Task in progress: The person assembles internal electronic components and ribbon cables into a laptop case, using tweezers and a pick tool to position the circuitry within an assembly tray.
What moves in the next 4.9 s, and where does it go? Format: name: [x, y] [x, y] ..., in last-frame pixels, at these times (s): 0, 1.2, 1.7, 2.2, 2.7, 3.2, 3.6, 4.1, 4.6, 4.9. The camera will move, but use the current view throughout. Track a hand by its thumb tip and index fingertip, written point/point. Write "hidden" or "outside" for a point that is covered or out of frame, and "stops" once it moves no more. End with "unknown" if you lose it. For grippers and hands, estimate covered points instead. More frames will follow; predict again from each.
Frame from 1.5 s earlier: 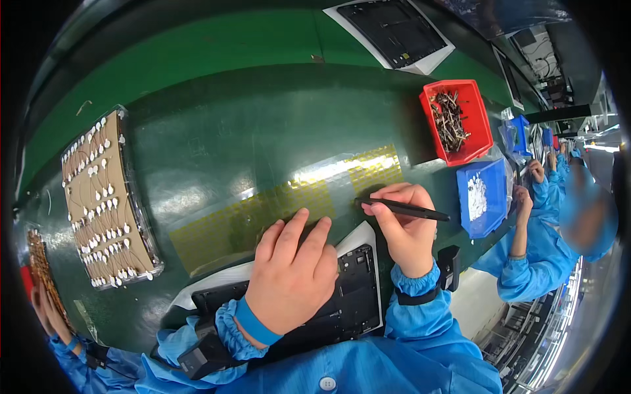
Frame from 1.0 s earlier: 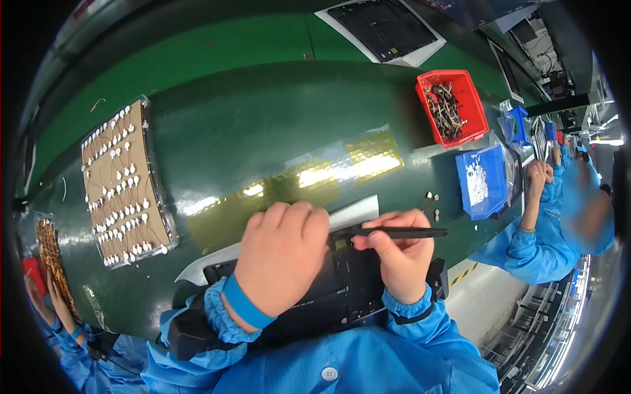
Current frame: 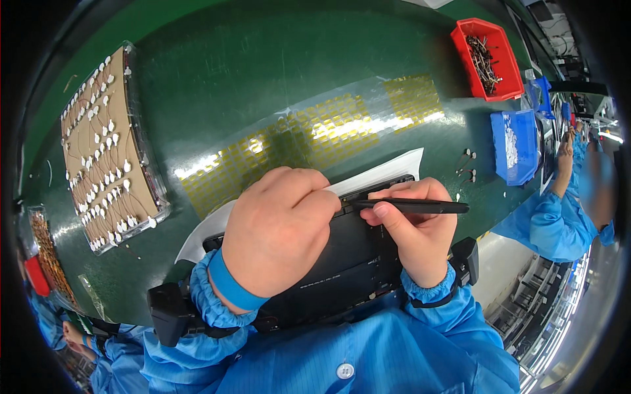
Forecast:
black tweezers: [410, 206] [407, 215] [439, 185] [460, 163] [478, 182] [492, 182] [491, 171] [531, 220] [485, 220] [395, 261]
black laptop case on white sheet: [320, 258] [318, 263] [341, 149] outside [116, 12] stops
black laptop case on white sheet: outside outside outside outside outside outside hidden hidden [325, 253] [324, 262]
left hand: [316, 211]/[329, 205] [284, 219]/[287, 204] [227, 126]/[227, 112] [121, 22]/[120, 23] outside outside unknown
right hand: [380, 207]/[395, 198] [365, 212]/[377, 202] [496, 194]/[496, 187] [452, 164]/[461, 156] [460, 161]/[471, 159] [470, 164]/[477, 158] [474, 152]/[477, 149] [515, 198]/[523, 196] [455, 219]/[458, 217] [387, 266]/[389, 256]

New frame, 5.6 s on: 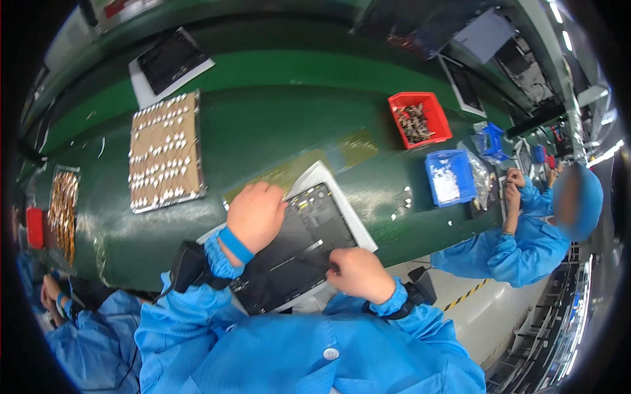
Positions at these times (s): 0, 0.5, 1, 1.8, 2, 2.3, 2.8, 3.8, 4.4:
black tweezers: [334, 266] [421, 124] [411, 105] [356, 187] [354, 186] [357, 185] [393, 171] [376, 176] [379, 200]
black laptop case on white sheet: [291, 251] [307, 251] [302, 250] [298, 252] stops
left hand: [284, 204]/[278, 201] [298, 208]/[299, 202] [296, 210]/[301, 200] [301, 209]/[299, 196] [301, 209]/[299, 196] [301, 209]/[301, 197] [302, 212]/[308, 199] [297, 215]/[303, 205] [292, 208]/[295, 198]
right hand: [330, 272]/[338, 268] [415, 132]/[418, 131] [410, 113]/[414, 109] [347, 201]/[348, 196] [348, 200]/[351, 197] [349, 198]/[355, 196] [386, 159]/[379, 168] [353, 176]/[363, 173] [358, 200]/[369, 194]

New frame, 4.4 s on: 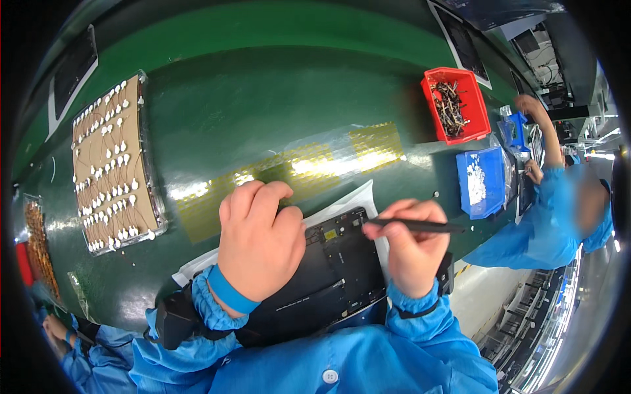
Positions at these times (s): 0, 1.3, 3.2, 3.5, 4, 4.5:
black tweezers: [414, 226] [360, 238] [425, 226] [429, 222] [423, 217] [443, 231]
black laptop case on white sheet: [301, 284] [289, 284] outside outside stops
left hand: [292, 229]/[295, 219] [289, 236]/[280, 231] outside outside [96, 146]/[91, 150] [128, 131]/[117, 136]
right hand: [386, 225]/[400, 215] [324, 242]/[342, 235] [403, 221]/[415, 209] [405, 216]/[417, 210] [405, 212]/[417, 208] [426, 223]/[438, 221]

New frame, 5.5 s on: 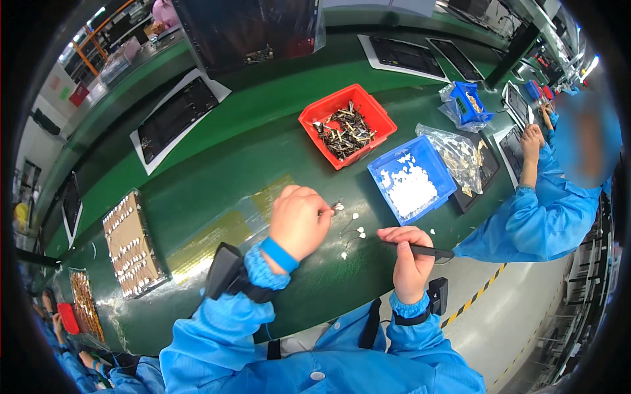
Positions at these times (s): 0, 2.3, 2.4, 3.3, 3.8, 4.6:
black tweezers: [424, 250] [342, 190] [342, 190] [349, 184] [338, 196] [372, 197]
bunch of white-tipped wires: [337, 208] hidden hidden hidden hidden [339, 189]
left hand: [325, 214]/[322, 212] [326, 216]/[335, 200] [326, 217]/[335, 200] [330, 214]/[334, 200] [332, 214]/[332, 209] [332, 219]/[341, 207]
right hand: [399, 241]/[398, 240] [347, 194]/[350, 190] [347, 193]/[350, 190] [360, 192]/[359, 181] [346, 198]/[348, 191] [375, 204]/[374, 196]

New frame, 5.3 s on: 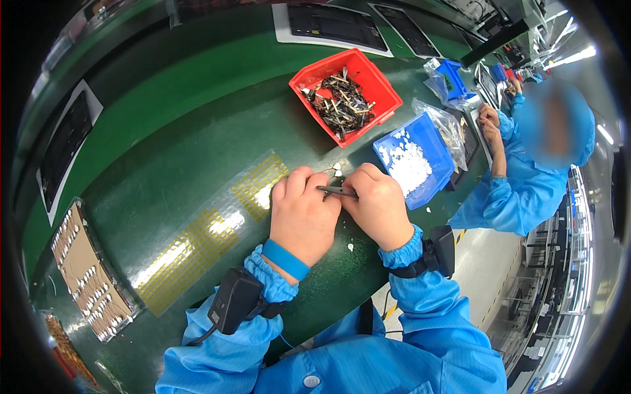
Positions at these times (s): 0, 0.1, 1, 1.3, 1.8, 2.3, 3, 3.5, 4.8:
black tweezers: [337, 190] [360, 187] [357, 205] [359, 205] hidden hidden [356, 246] [389, 253] [395, 219]
left hand: [332, 207]/[331, 203] [327, 208]/[336, 198] [339, 265]/[352, 248] [335, 267]/[347, 247] [338, 315]/[345, 297] [369, 249]/[370, 247] [267, 150]/[259, 149] [203, 74]/[208, 63] unknown
right hand: [347, 193]/[352, 189] [357, 188]/[363, 183] [376, 217]/[373, 202] [374, 214]/[371, 193] [379, 288]/[383, 274] [431, 206]/[439, 202] [363, 240]/[365, 226] [373, 240]/[382, 236] [376, 215]/[380, 213]

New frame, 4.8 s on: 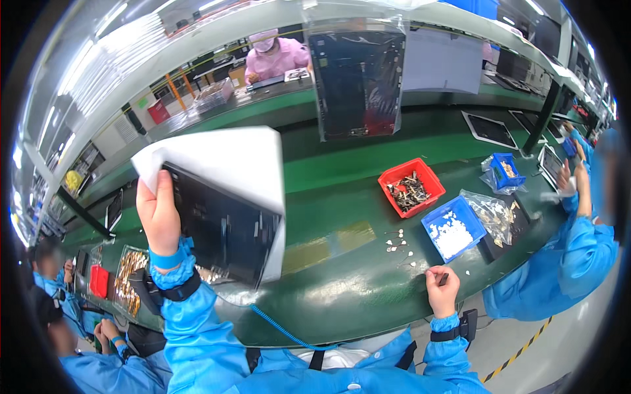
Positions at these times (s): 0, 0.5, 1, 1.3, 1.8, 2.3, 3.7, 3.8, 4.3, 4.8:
black tweezers: [443, 279] [436, 294] [356, 344] [356, 343] [347, 346] [412, 182] [399, 262] [390, 273] [384, 271] [353, 320]
black laptop case on white sheet: [219, 225] [318, 323] [320, 320] [321, 320] [321, 321] [320, 317] [319, 319] [318, 320] [319, 320] [314, 320]
thin black ribbon cable: hidden hidden hidden hidden hidden hidden [375, 280] [369, 300] [373, 292] hidden
left hand: [163, 173]/[164, 155] [359, 280]/[359, 274] [327, 277]/[326, 272] [330, 278]/[325, 274] [331, 289]/[326, 282] stops
right hand: [428, 274]/[431, 273] [412, 296]/[414, 294] [353, 348]/[354, 342] [353, 348]/[357, 344] [349, 352]/[355, 347] [418, 186]/[415, 180] [378, 272]/[381, 271] [373, 282]/[377, 281] [374, 281]/[381, 282] [348, 323]/[347, 311]

